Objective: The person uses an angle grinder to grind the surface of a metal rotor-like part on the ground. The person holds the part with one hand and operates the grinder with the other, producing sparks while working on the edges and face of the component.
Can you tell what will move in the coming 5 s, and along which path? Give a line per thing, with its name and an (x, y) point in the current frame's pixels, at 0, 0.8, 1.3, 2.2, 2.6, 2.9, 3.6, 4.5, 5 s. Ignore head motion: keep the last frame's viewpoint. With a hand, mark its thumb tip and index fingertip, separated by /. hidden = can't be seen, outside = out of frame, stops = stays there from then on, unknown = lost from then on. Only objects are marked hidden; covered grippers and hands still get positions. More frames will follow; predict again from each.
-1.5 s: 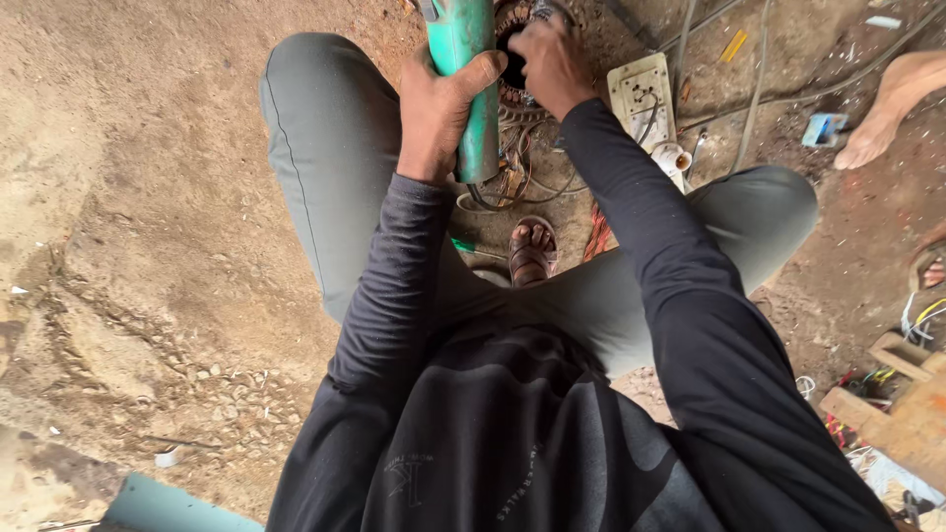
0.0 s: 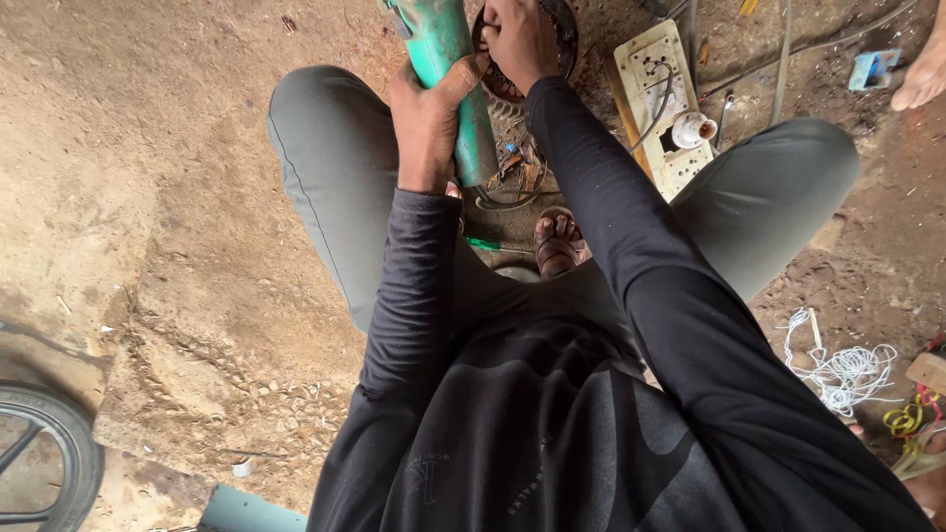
green angle grinder: (446, 56) (451, 24) (453, 15) (459, 50) (450, 53) (466, 63) (539, 73) (545, 89) (552, 96)
round finned motor stator with copper windings: (522, 53) (536, 45) (523, 39) (508, 47) (494, 54) (496, 56) (471, 82) stops
left hand: (475, 67)/(467, 61) (491, 52)/(473, 51) (498, 48)/(481, 51) (485, 71)/(472, 61) (481, 68)/(467, 59) (497, 83)/(483, 70) (505, 75)/(526, 81) (517, 86)/(533, 99) (514, 93)/(540, 81)
right hand: (491, 25)/(503, 20) (601, 53)/(613, 47) (589, 11)/(606, 3) (440, 80)/(453, 55) (500, 111)/(555, 55) (508, 115)/(541, 69) (602, 55)/(600, 49) (615, 53)/(657, 20) (523, 171)/(558, 128)

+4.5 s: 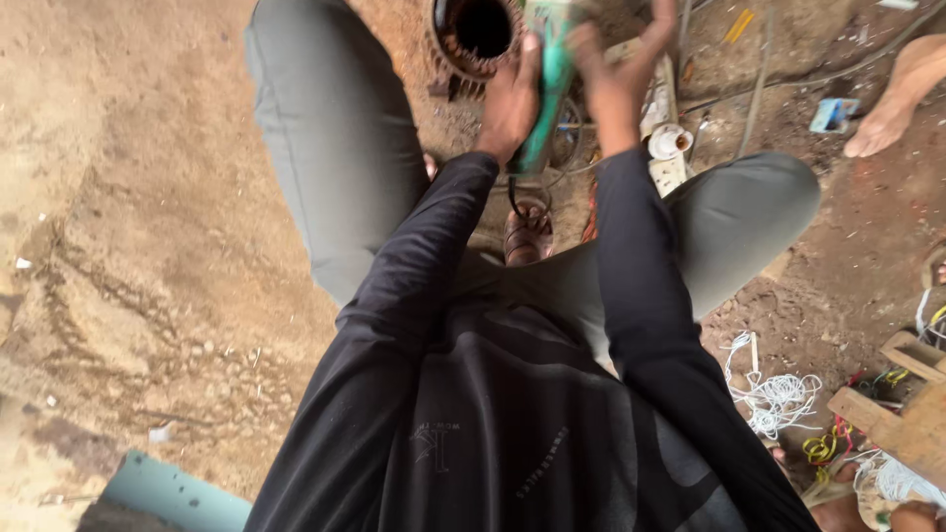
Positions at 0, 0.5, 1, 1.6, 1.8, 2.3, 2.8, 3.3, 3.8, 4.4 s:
green angle grinder: (551, 56) (559, 60) (545, 65) (528, 71) (530, 65) (511, 58) (499, 60) stops
left hand: (527, 44)/(536, 67) (524, 48)/(547, 47) (510, 48)/(550, 61) (494, 56)/(536, 56) (490, 57)/(529, 58) (537, 68)/(543, 81) (527, 73)/(535, 80) (526, 78)/(530, 87) stops
right hand: (622, 33)/(664, 10) (522, 129)/(559, 96) (521, 138)/(529, 130) (514, 134)/(532, 134) (525, 129)/(547, 131) (522, 120)/(542, 117) (515, 117)/(533, 114) (513, 120)/(527, 117) (514, 125)/(527, 120) (512, 117)/(525, 105)

